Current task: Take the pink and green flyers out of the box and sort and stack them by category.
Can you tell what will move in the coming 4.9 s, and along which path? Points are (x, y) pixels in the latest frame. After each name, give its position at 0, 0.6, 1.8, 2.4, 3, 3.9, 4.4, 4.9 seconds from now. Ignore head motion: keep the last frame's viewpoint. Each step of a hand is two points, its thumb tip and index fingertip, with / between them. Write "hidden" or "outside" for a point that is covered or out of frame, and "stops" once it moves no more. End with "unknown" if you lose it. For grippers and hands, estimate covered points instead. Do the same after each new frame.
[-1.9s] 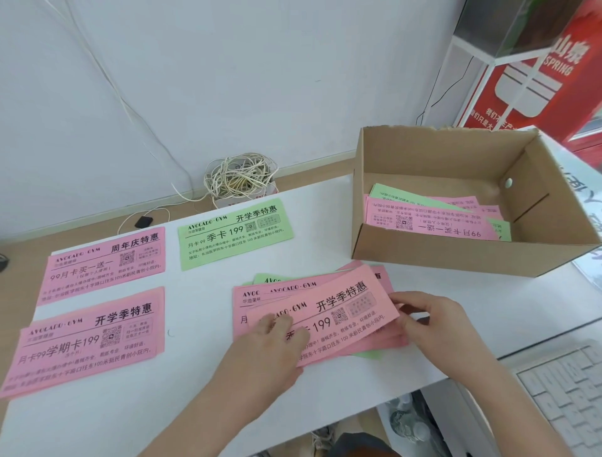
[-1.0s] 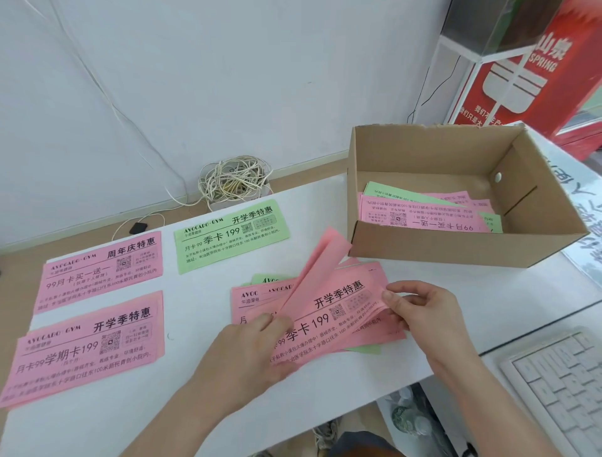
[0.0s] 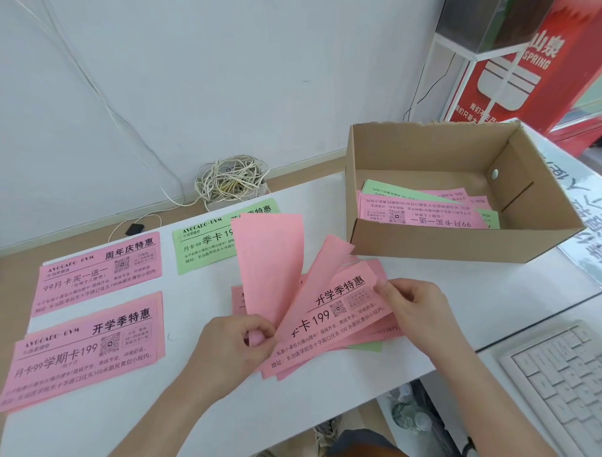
bunch of pink quarterly-card flyers: (322, 311) (324, 306) (324, 314) (319, 314) (323, 312) (319, 305) (300, 280) (320, 316)
left hand: (276, 342)/(277, 337) (274, 341)/(298, 280) (292, 354)/(295, 304) (271, 325)/(286, 283) (280, 337)/(289, 307) (304, 363)/(292, 317) (265, 330)/(276, 274) (305, 356)/(306, 311)
right hand: (378, 280)/(369, 295) (384, 266)/(371, 284) (391, 287)/(382, 280) (385, 305)/(380, 288) (383, 291)/(377, 286) (348, 324)/(357, 254) (371, 247)/(362, 250) (377, 295)/(353, 279)

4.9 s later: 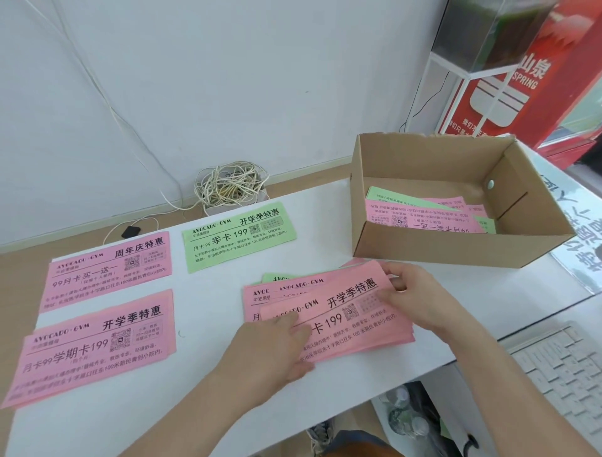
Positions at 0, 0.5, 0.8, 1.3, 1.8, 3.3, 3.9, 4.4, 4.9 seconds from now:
bunch of pink quarterly-card flyers: (331, 313) (322, 284) (321, 278) (180, 365) (119, 385) (112, 334) (101, 338) stops
bunch of pink anniversary flyers: (381, 335) (381, 335) (381, 335) (381, 335) (381, 335) (381, 335) (329, 311) (346, 307) (340, 302)
left hand: (315, 352)/(316, 309) (265, 307)/(268, 289) (261, 309)/(267, 296) (89, 430)/(89, 410) (10, 444)/(6, 417) (70, 380)/(33, 344) (323, 356)/(313, 310) (288, 315)/(299, 277) (303, 361)/(320, 318)
right hand: (385, 294)/(362, 279) (379, 274)/(377, 266) (377, 277)/(375, 231) (244, 331)/(219, 320) (183, 364)/(164, 341) (152, 354)/(154, 289) (345, 349)/(335, 310) (391, 332)/(401, 260) (400, 296)/(395, 302)

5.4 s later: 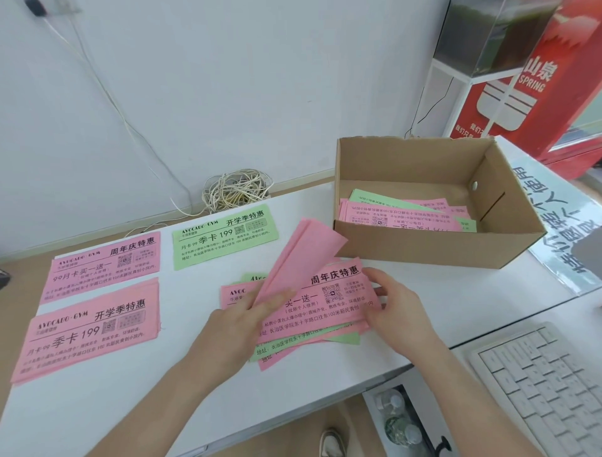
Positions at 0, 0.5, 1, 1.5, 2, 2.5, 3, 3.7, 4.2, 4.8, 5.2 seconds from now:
bunch of pink anniversary flyers: (315, 297) (311, 287) (310, 297) (304, 284) (292, 271) (288, 288) (294, 297) (298, 329) (299, 348) (148, 354) (127, 378)
left hand: (261, 315)/(289, 281) (289, 353)/(292, 291) (257, 324)/(293, 284) (284, 343)/(289, 303) (263, 313)/(269, 279) (245, 307)/(247, 273) (229, 385)/(248, 289) (247, 436)/(280, 372) (245, 376)/(199, 316) (87, 401)/(79, 390) (63, 414)/(61, 405)
right hand: (371, 309)/(358, 268) (363, 281)/(365, 259) (372, 309)/(361, 277) (351, 271)/(346, 258) (356, 287)/(351, 272) (348, 293)/(337, 285) (366, 270)/(352, 285) (363, 272)/(346, 298) (344, 330)/(327, 322) (212, 337)/(197, 325) (184, 352)/(161, 344)

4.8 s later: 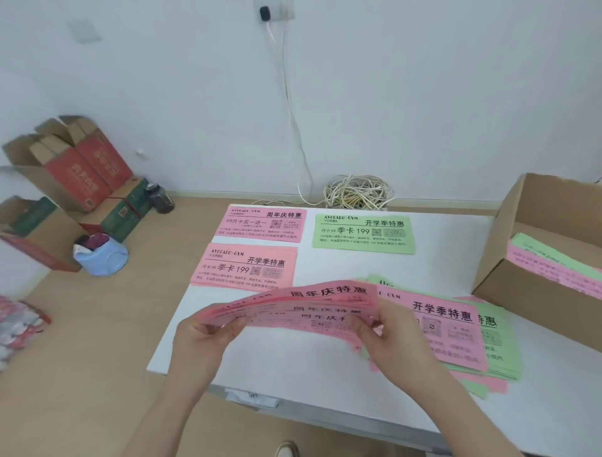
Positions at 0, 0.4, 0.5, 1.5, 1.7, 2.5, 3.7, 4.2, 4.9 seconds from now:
bunch of pink anniversary flyers: (292, 306) (265, 317) (260, 300) (256, 222) stops
bunch of pink semester-card flyers: (433, 328) (433, 328) (433, 328) (433, 328) (433, 328) (407, 321) (388, 281) (403, 325) (406, 324)
left hand: (248, 319)/(248, 309) (221, 320)/(223, 313) (213, 298)/(216, 288) (247, 232)/(258, 220) (299, 281)/(312, 284) (371, 327)/(368, 331) (347, 324)/(352, 328) (356, 338)/(368, 337) (359, 338)/(364, 333)
right hand: (349, 317)/(339, 301) (313, 318)/(302, 303) (304, 294)/(299, 279) (303, 263)/(323, 228) (358, 315)/(385, 264) (449, 364)/(474, 322) (493, 320)/(470, 323) (472, 344)/(470, 336) (492, 321)/(462, 336)

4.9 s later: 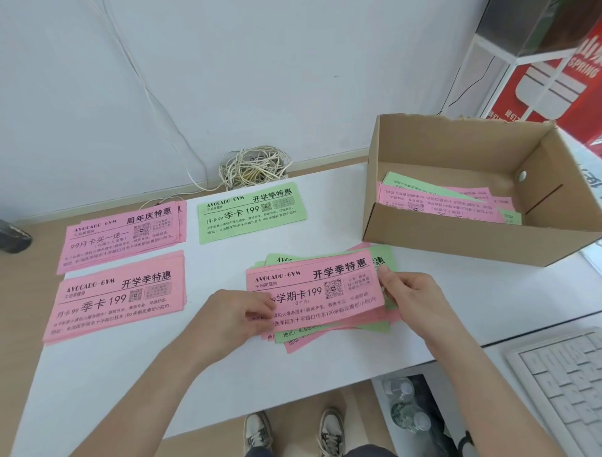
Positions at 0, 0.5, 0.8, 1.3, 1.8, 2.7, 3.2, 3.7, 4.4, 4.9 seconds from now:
bunch of pink semester-card flyers: (315, 291) (270, 293) (278, 284) (284, 281) (270, 293) (264, 302) (265, 342) (202, 330) (96, 309) (108, 305)
left hand: (271, 326)/(274, 319) (332, 296)/(334, 291) (328, 298)/(330, 296) (338, 318)/(345, 326) (294, 307)/(295, 311) (244, 319)/(233, 286) (236, 334)/(207, 298) (156, 361)/(149, 338) (45, 297)/(56, 291) (106, 345)/(111, 270)
right hand: (379, 264)/(360, 287) (327, 315)/(321, 298) (324, 310)/(322, 285) (328, 293)/(334, 307) (324, 289)/(318, 297) (324, 294)/(316, 291) (321, 302)/(305, 299) (271, 286)/(260, 296) (164, 290)/(162, 289) (126, 315)/(166, 248)

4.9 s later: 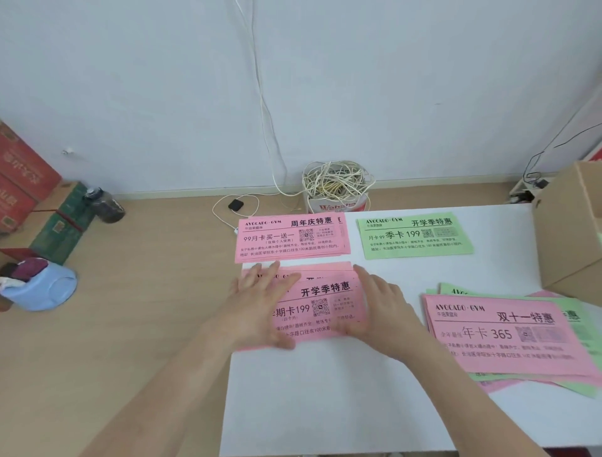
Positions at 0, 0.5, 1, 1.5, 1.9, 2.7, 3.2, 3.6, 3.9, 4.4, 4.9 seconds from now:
bunch of pink semester-card flyers: (301, 304) (299, 300) (296, 295) (291, 298) stops
pink Double Eleven 365 flyers: (508, 335) (508, 335) (508, 335) (502, 335) (499, 335) (506, 332) (506, 298) (504, 332) (444, 353) (319, 396) (288, 394)
single pink semester-card flyer: hidden hidden hidden hidden hidden hidden (549, 343) (553, 357) (569, 337) (487, 352) (352, 384)
left hand: (294, 342)/(296, 270) (295, 343)/(299, 276) (303, 330)/(302, 289) (507, 374)/(493, 361) (527, 360)/(500, 351) (521, 374)/(498, 353) (485, 341)/(551, 314) (510, 344)/(506, 340) (434, 384)/(437, 372) (296, 440)/(307, 431) (279, 443)/(287, 402)
right hand: (329, 319)/(356, 260) (333, 319)/(340, 285) (373, 335)/(379, 281) (554, 373)/(566, 320) (579, 367)/(571, 325) (592, 350)/(576, 347) (568, 366)/(573, 311) (583, 352)/(563, 342) outside/(601, 338) (555, 332)/(553, 325) (446, 359)/(444, 362)

